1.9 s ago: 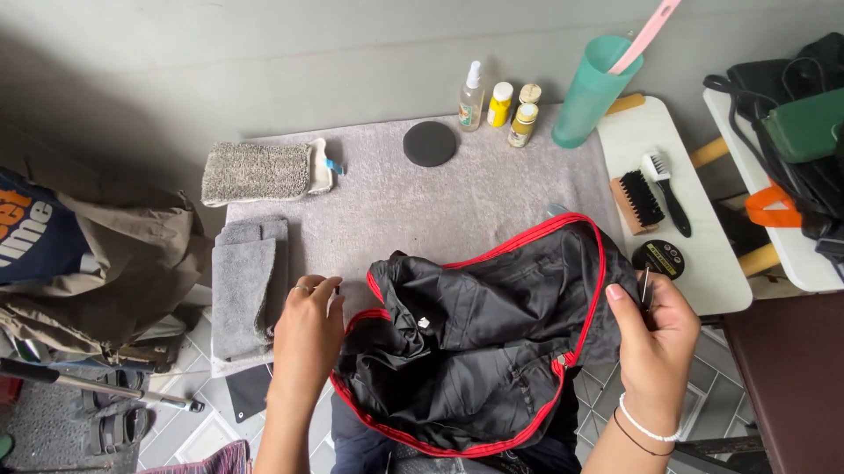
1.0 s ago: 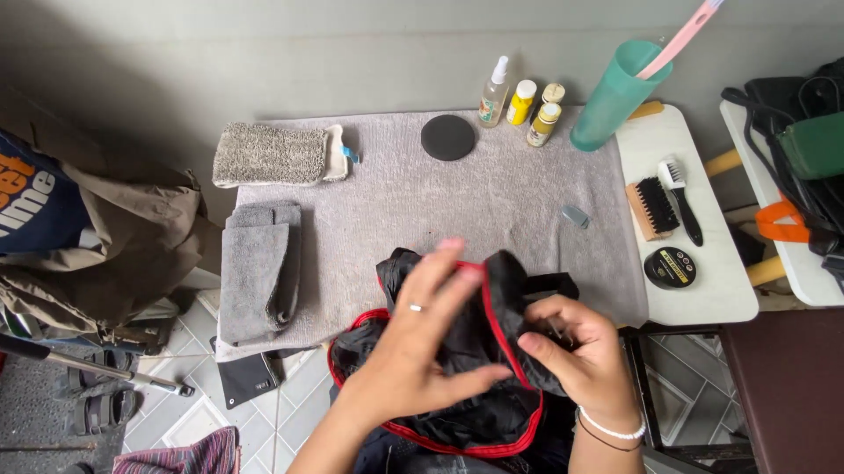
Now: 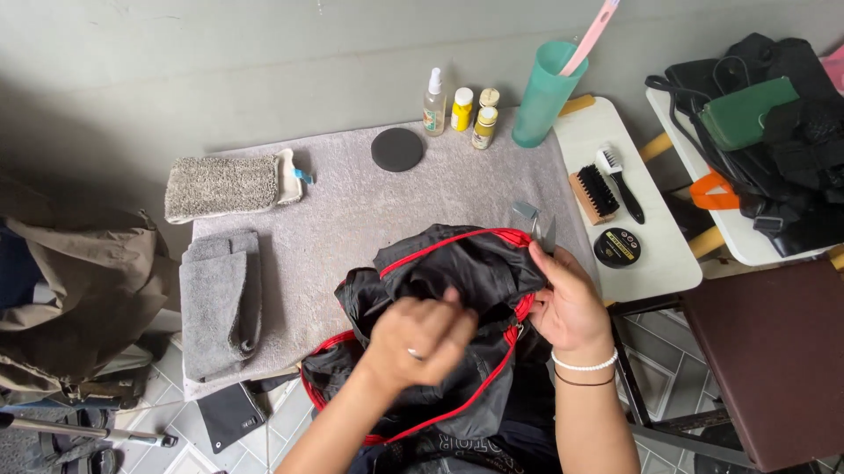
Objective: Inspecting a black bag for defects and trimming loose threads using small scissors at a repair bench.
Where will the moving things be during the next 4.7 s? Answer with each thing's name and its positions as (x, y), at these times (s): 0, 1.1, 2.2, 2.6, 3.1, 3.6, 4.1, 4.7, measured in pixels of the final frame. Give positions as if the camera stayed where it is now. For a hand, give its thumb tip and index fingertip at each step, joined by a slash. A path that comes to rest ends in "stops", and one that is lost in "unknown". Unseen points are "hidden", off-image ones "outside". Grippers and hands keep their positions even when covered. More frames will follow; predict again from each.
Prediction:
black bag with red zipper: (442, 323) (428, 299) (418, 298) (413, 301) (413, 300) (411, 299) (413, 302) (428, 303)
small thread scissors: (545, 241) (555, 261) (513, 303) (510, 304) (485, 309) (486, 308) (497, 304) (516, 297)
left hand: (451, 292)/(463, 301) (483, 308)/(465, 293) (472, 303)/(449, 287) (468, 300)/(454, 276) (468, 303)/(455, 266) (466, 302)/(454, 262) (468, 303)/(455, 264) (450, 289)/(409, 248)
right hand: (531, 242)/(523, 251) (516, 263)/(522, 262) (476, 290)/(475, 293) (485, 285)/(481, 289) (476, 289)/(471, 280) (471, 292)/(470, 277) (491, 281)/(484, 283) (489, 293)/(488, 288)

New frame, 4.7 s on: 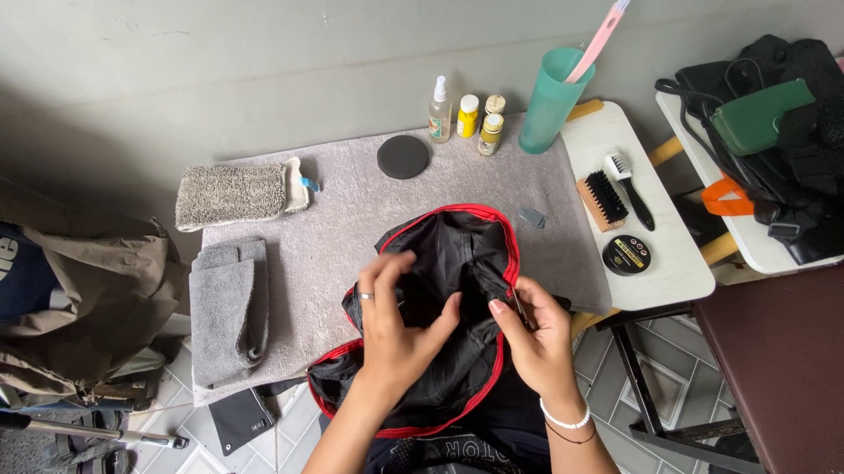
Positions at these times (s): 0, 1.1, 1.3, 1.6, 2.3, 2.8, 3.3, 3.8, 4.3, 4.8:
black bag with red zipper: (433, 313) (425, 346) (429, 349) (435, 343) (454, 354) (449, 353) (449, 351) (453, 351) (455, 357) (458, 358)
small thread scissors: (521, 308) (520, 269) (518, 245) (521, 244) (517, 253) (509, 253) (522, 251) (528, 271) (476, 293) (470, 285)
left hand: (454, 300)/(413, 259) (357, 234)/(375, 227) (355, 221)/(372, 224) (367, 219)/(367, 226) (449, 312)/(445, 290) (433, 303)/(441, 289) (423, 285)/(430, 281) (435, 282)/(441, 285) (444, 287)/(449, 286) (452, 295)/(454, 295)
right hand: (494, 304)/(493, 299) (469, 297)/(468, 253) (500, 282)/(485, 271) (509, 269)/(501, 264) (471, 281)/(463, 250) (463, 278)/(457, 242) (476, 264)/(478, 248) (516, 278)/(513, 241) (479, 313)/(480, 279) (471, 308)/(474, 273)

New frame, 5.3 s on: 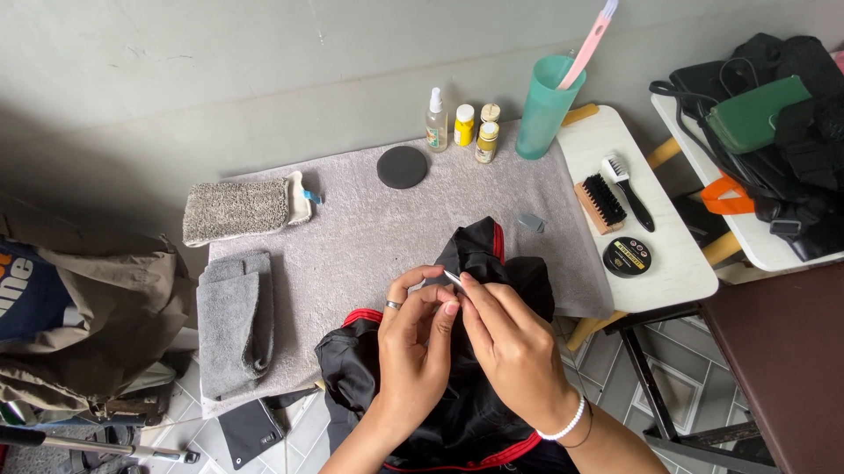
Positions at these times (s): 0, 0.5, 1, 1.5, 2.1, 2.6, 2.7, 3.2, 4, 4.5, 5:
black bag with red zipper: (459, 362) (448, 361) (437, 358) (443, 367) (449, 373) stops
small thread scissors: (458, 282) (485, 281) (482, 282) (476, 304) (485, 293) (487, 292) (489, 292) (478, 294) (482, 291) (479, 321) (477, 319)
left hand: (448, 301)/(453, 299) (412, 298)/(417, 299) (277, 304)/(240, 278) (439, 307)/(446, 284) (447, 308)/(455, 291) (447, 312)/(448, 292) (448, 314)/(449, 291) (452, 311)/(456, 308) (449, 306)/(451, 309) (453, 309)/(458, 305) (454, 311)/(458, 307)
right hand: (464, 304)/(463, 274) (461, 300)/(476, 267) (454, 307)/(467, 273) (454, 309)/(461, 284) (468, 293)/(469, 275) (465, 299)/(472, 277) (467, 296)/(474, 273) (460, 302)/(464, 280) (466, 302)/(471, 275) (470, 328)/(465, 308) (466, 324)/(463, 307)

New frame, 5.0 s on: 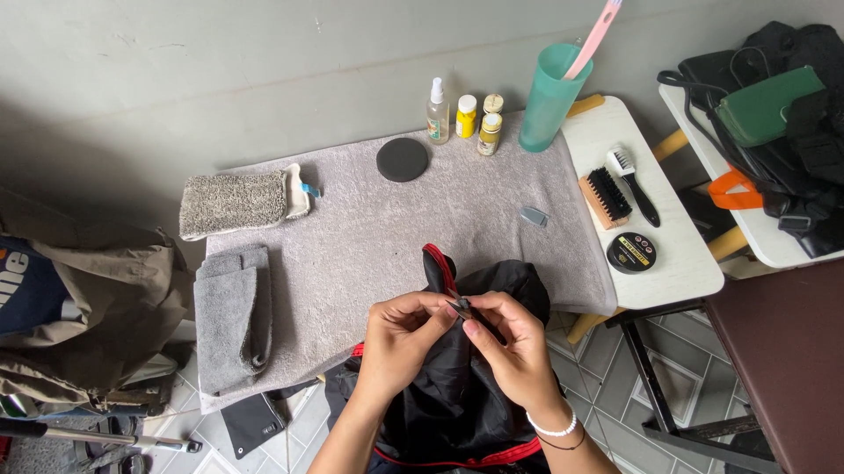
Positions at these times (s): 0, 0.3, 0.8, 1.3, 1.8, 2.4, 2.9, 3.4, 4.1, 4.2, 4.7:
black bag with red zipper: (448, 371) (449, 370) (449, 369) (451, 370) (456, 365) (436, 377) (431, 364) (465, 383) (466, 382) (462, 385) (461, 388)
small thread scissors: (477, 319) (476, 314) (473, 307) (492, 285) (451, 181) (273, 201) (452, 237) (496, 275) (575, 248) (567, 250) (561, 260)
small black fabric scrap: hidden hidden hidden (442, 188) (441, 191) (187, 202) hidden hidden hidden hidden hidden
left hand: (453, 310)/(458, 306) (456, 309)/(461, 305) (460, 307)/(464, 305) (446, 295)/(451, 289) (440, 302)/(444, 293) (442, 323)/(445, 318) (410, 327)/(402, 313) (468, 364)/(408, 288) (420, 365)/(410, 372) (408, 355)/(397, 373) (413, 355)/(396, 365)
right hand: (466, 323)/(463, 306) (470, 322)/(467, 309) (472, 312)/(467, 307) (473, 292)/(467, 283) (447, 187)/(446, 182) (262, 224)/(249, 204) (426, 259)/(450, 260) (465, 301)/(475, 276) (536, 291)/(566, 278) (527, 286)/(561, 280) (515, 287)/(549, 287)

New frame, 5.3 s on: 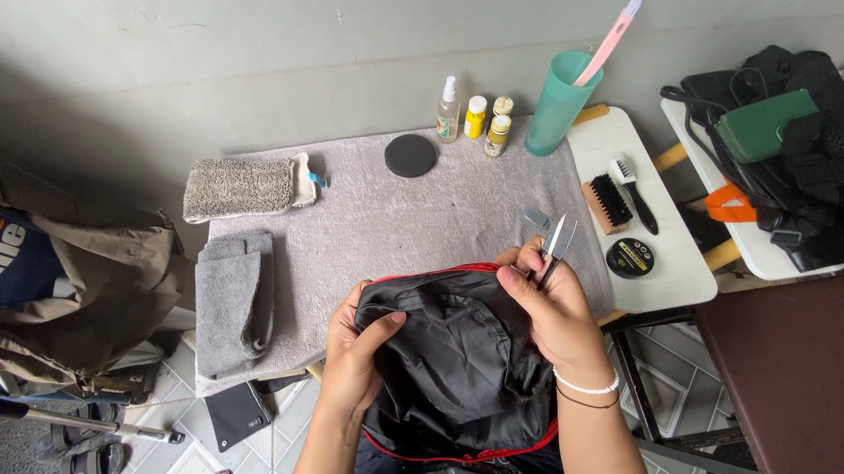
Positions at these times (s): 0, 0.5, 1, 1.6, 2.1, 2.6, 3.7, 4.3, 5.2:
black bag with red zipper: (459, 363) (453, 365) (450, 368) (446, 371) (443, 372) (443, 373) (456, 373) (452, 366) (459, 360)
small thread scissors: (553, 253) (537, 258) (518, 269) (523, 281) (524, 290) (529, 289) (557, 262) (549, 287) (593, 266)
left hand: (404, 315)/(394, 303) (408, 326)/(403, 302) (406, 308)/(396, 299) (408, 307)/(388, 306) (417, 307)/(392, 312) (424, 307)/(401, 314) (418, 338)/(414, 338) (423, 324)/(439, 295) (420, 330)/(405, 333)
right hand: (506, 274)/(536, 276) (503, 303)/(526, 276) (474, 325)/(505, 287) (483, 351)/(511, 300) (478, 368)/(511, 311) (474, 359)/(512, 309) (513, 295)/(539, 277) (496, 272)/(536, 273) (522, 263)/(574, 274)

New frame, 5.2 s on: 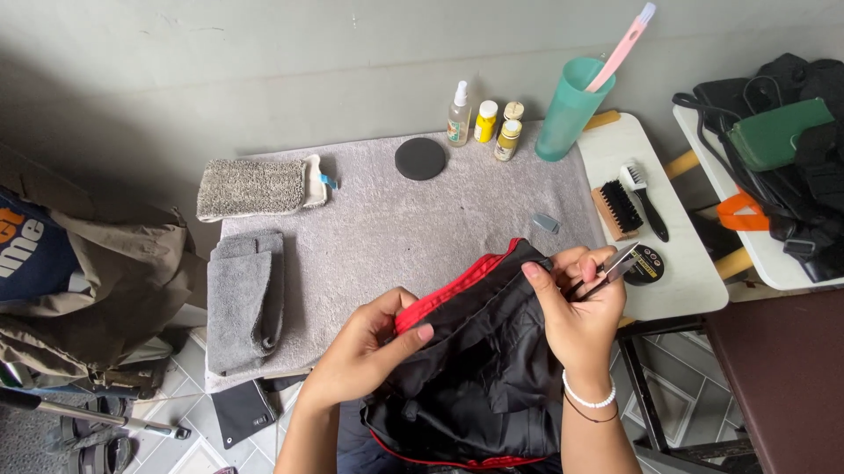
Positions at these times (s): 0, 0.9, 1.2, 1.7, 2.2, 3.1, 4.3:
black bag with red zipper: (468, 362) (464, 355) (476, 349) (484, 351) (481, 346) (477, 352) (486, 347)
small thread scissors: (604, 271) (529, 315) (595, 282) (591, 265) (608, 263) (530, 316) (515, 234)
left hand: (429, 331)/(414, 334) (434, 337)/(415, 266) (424, 332)/(424, 304) (464, 314)/(457, 296) (413, 312)/(415, 307) (417, 300)/(432, 295) (431, 339)/(414, 356)
right hand: (533, 266)/(584, 279) (479, 300)/(522, 322) (535, 270)/(573, 291) (526, 261)/(572, 278) (551, 257)/(590, 274) (470, 301)/(526, 303) (462, 249)/(504, 255)

